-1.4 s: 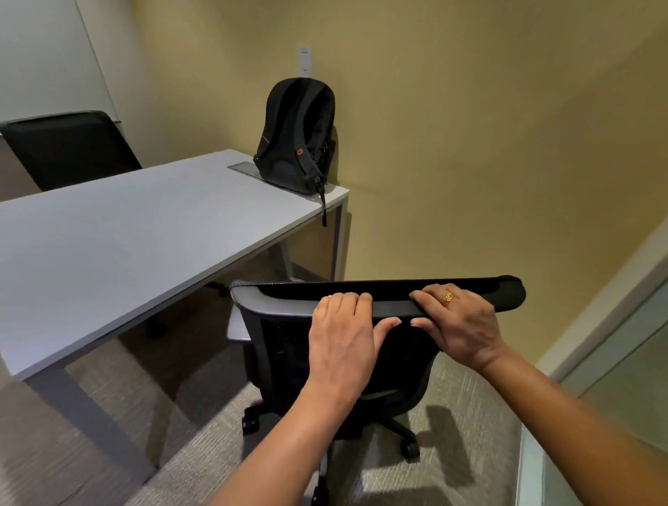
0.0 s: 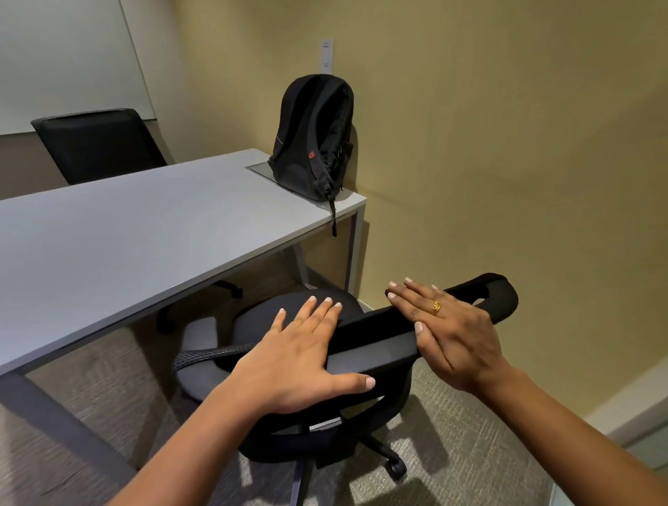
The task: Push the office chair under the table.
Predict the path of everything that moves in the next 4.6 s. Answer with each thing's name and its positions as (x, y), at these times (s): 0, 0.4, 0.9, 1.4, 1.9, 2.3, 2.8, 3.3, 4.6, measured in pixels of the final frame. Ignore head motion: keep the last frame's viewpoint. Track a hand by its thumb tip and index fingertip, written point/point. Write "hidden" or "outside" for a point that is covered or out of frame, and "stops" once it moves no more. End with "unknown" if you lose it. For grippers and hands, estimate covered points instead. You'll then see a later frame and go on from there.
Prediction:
black office chair: (329, 391) (286, 361) (249, 325) (241, 291) (243, 279) (244, 271) (233, 265) (218, 259) (214, 264)
left hand: (370, 379)/(342, 297) (321, 331)/(298, 269) (267, 282)/(246, 244) (255, 249)/(229, 210) (207, 209)/(174, 189) (200, 200)/(146, 181) (187, 195)/(138, 183) (166, 190)/(122, 178) (173, 198)/(131, 195)
right hand: (415, 318)/(391, 292) (356, 278)/(336, 264) (292, 236)/(276, 235) (273, 212)/(260, 213) (253, 207)/(241, 202) (246, 198)/(235, 186) (227, 196)/(219, 182) (210, 191)/(204, 179) (192, 193)/(199, 176)

